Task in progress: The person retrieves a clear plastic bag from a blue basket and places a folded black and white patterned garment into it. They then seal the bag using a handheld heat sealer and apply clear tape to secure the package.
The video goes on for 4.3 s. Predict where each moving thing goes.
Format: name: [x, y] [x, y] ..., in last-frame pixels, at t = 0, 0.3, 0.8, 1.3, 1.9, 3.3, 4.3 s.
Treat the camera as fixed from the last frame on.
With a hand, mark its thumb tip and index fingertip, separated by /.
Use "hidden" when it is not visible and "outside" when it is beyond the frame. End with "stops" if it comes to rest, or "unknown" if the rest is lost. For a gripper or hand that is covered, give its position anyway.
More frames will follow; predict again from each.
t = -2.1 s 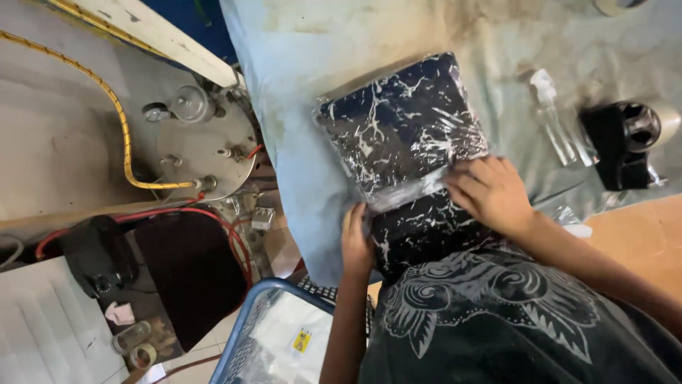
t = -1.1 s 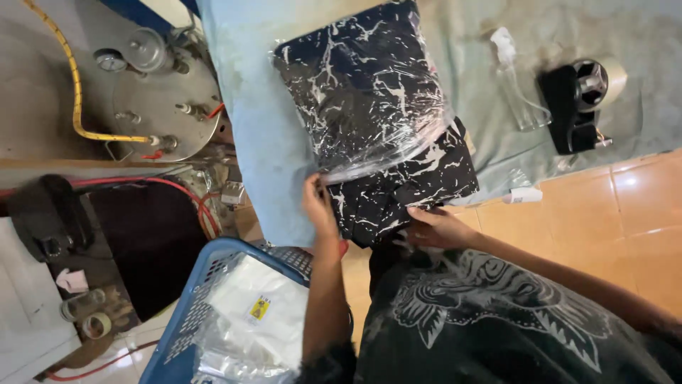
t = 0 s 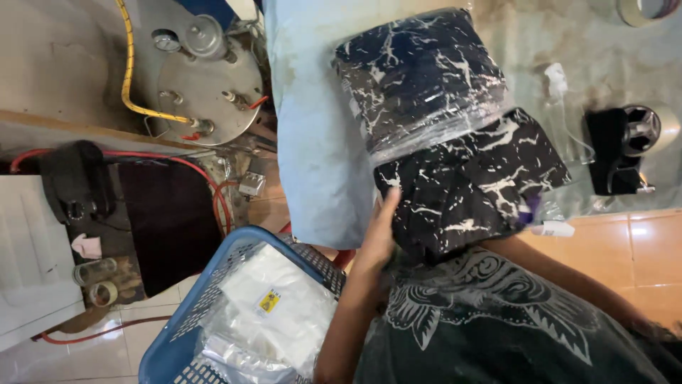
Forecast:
folded black and white patterned garment: [445, 139] [443, 133] [435, 126] [407, 124] [406, 114] [407, 118] [416, 117]
clear plastic bag: [421, 83] [419, 81] [410, 75] [396, 88] [395, 100] [405, 118] [416, 120]
left hand: [388, 194]/[403, 188] [366, 180]/[366, 157] [404, 193]/[380, 173] [355, 205]/[348, 191] [372, 235]/[371, 227] [453, 217]/[457, 214] [381, 244]/[363, 220]
right hand: [460, 189]/[452, 188] [445, 161]/[437, 158] [458, 197]/[451, 195] [507, 237]/[501, 234] [397, 211]/[378, 189] [508, 186]/[503, 173] [433, 191]/[423, 202]

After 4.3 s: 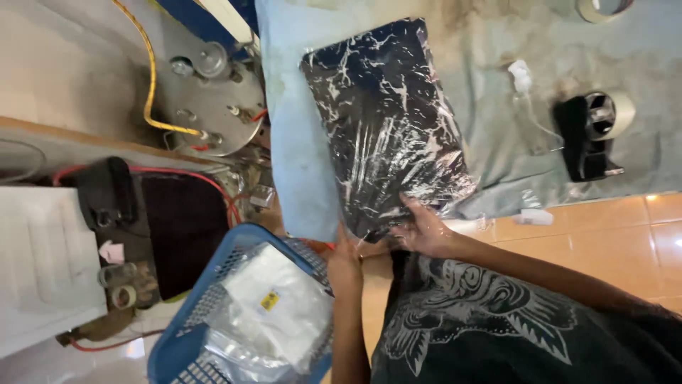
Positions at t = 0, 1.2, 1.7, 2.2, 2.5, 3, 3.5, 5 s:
folded black and white patterned garment: [386, 128] [357, 141] [357, 148] [368, 144] [360, 141] [353, 145] stops
clear plastic bag: [386, 130] [359, 145] [357, 151] [368, 147] [361, 145] [353, 149] stops
left hand: [356, 249]/[339, 226] [327, 248]/[319, 237] [349, 248]/[335, 241] [367, 243]/[369, 248] [381, 238]/[391, 235] [371, 243]/[383, 240] [386, 243]/[379, 239] [373, 228]/[374, 219]
right hand: [405, 197]/[396, 209] [472, 211]/[472, 195] [389, 251]/[365, 239] [389, 240]/[367, 231] [405, 242]/[387, 234] [393, 249]/[384, 236] [395, 242]/[390, 236] [396, 229]/[388, 227]

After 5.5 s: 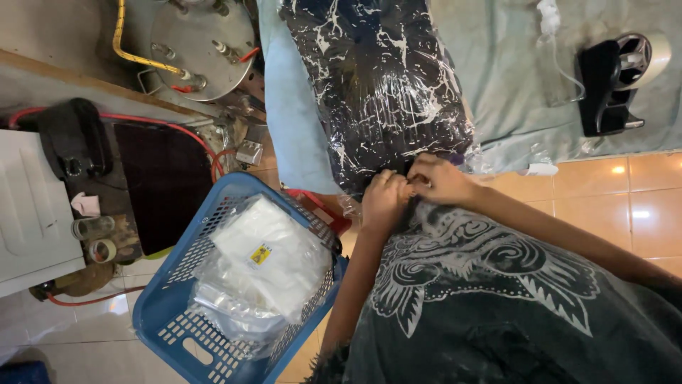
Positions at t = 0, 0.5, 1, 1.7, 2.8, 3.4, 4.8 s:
black tape dispenser with tape roll: [616, 81] [616, 81] [616, 81] [616, 81] [454, 224] [404, 323] [381, 310]
left hand: [404, 182]/[403, 180] [405, 189]/[402, 184] [398, 183]/[402, 167] [415, 174]/[409, 175] [424, 162]/[417, 164] [420, 155]/[416, 158] [411, 169]/[407, 169]
right hand: [412, 186]/[409, 178] [414, 176]/[412, 170] [416, 177]/[415, 176] [420, 172]/[419, 171] [514, 222]/[489, 189] [413, 292]/[373, 288] [417, 171]/[420, 164]

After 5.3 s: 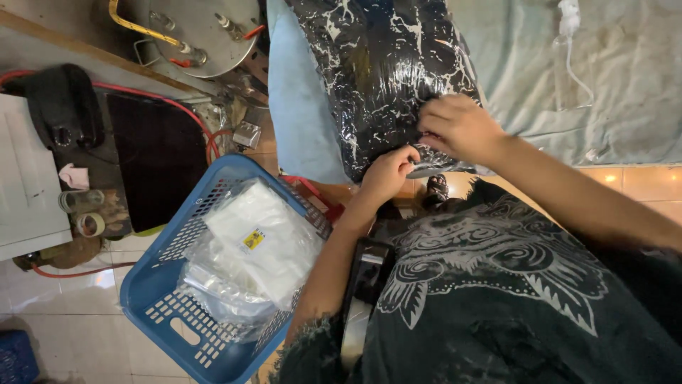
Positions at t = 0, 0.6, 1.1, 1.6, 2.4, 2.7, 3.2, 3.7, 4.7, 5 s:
folded black and white patterned garment: [389, 77] [395, 76] [401, 77] [398, 73] [402, 72] [401, 74] [402, 84] [408, 81] [401, 87] [400, 89]
clear plastic bag: [389, 79] [395, 78] [401, 80] [398, 75] [403, 74] [401, 76] [402, 85] [409, 83] [402, 89] [401, 91]
black tape dispenser with tape roll: [364, 301] [353, 314] [352, 325] [353, 323] [353, 320] [348, 321] [361, 312] [373, 316] [366, 321] [366, 324]
left hand: [410, 167]/[413, 158] [403, 187]/[413, 171] [373, 197]/[377, 193] [372, 186]/[374, 180] [374, 176]/[371, 178] [384, 190]/[379, 190] [391, 183]/[390, 183] [394, 184]/[396, 186] [386, 180]/[384, 183] [387, 184]/[381, 185]
right hand: [426, 143]/[427, 131] [434, 184]/[432, 172] [412, 181]/[398, 171] [407, 172]/[404, 168] [399, 178]/[406, 172] [403, 175]/[406, 174] [418, 173]/[410, 166] [325, 327]/[301, 319] [410, 178]/[411, 177] [406, 176]/[406, 158]

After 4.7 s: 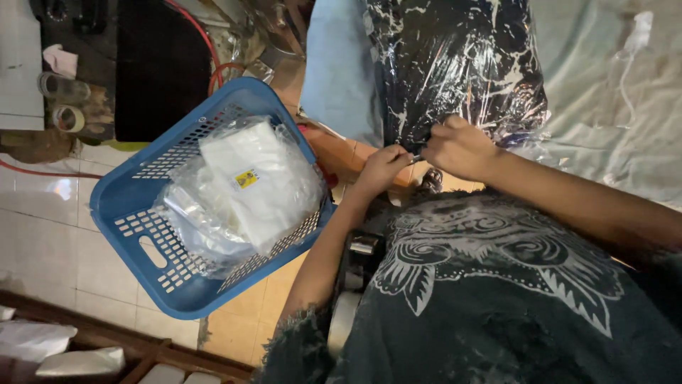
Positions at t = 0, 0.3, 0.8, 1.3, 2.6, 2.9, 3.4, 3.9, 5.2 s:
folded black and white patterned garment: [458, 62] [457, 63] [454, 64] [446, 65] [442, 51] [446, 57] [442, 52] [443, 47] [436, 42]
clear plastic bag: [458, 64] [457, 65] [454, 66] [446, 67] [442, 54] [447, 59] [443, 54] [444, 49] [437, 45]
black tape dispenser with tape roll: [354, 290] [354, 293] [350, 294] [340, 299] [413, 214] [406, 224] [410, 223] [410, 221] [420, 217]
left hand: [411, 156]/[406, 160] [411, 160]/[403, 160] [405, 158]/[399, 160] [390, 153]/[383, 154] [535, 140]/[528, 145] [552, 130]/[542, 127] [547, 131]/[539, 130] [546, 130]/[537, 130] [541, 123]/[534, 120]
right hand: [439, 159]/[441, 158] [436, 155]/[442, 137] [456, 155]/[443, 149] [453, 194]/[444, 183] [589, 156]/[605, 130] [534, 175]/[523, 161] [519, 196]/[517, 166] [504, 185]/[510, 166] [543, 200]/[542, 180]

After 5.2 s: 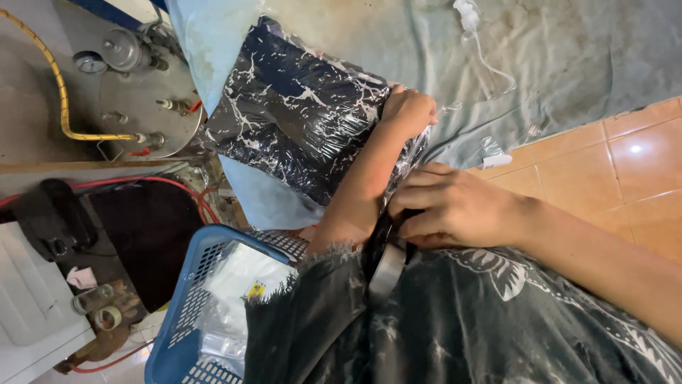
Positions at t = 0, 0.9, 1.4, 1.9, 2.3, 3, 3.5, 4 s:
black tape dispenser with tape roll: [389, 256] [390, 254] [400, 235] [385, 242] [384, 241] [359, 254] [354, 255] [362, 256]
strip of clear tape: hidden hidden [435, 198] [418, 177] [414, 178] [426, 167] [421, 141] hidden
right hand: [419, 248]/[403, 236] [421, 245]/[394, 208] [467, 173]/[524, 102] [436, 156]/[450, 144] [417, 187]/[427, 175] [438, 170]/[452, 170] [417, 168]/[419, 162] [422, 164]/[412, 160]

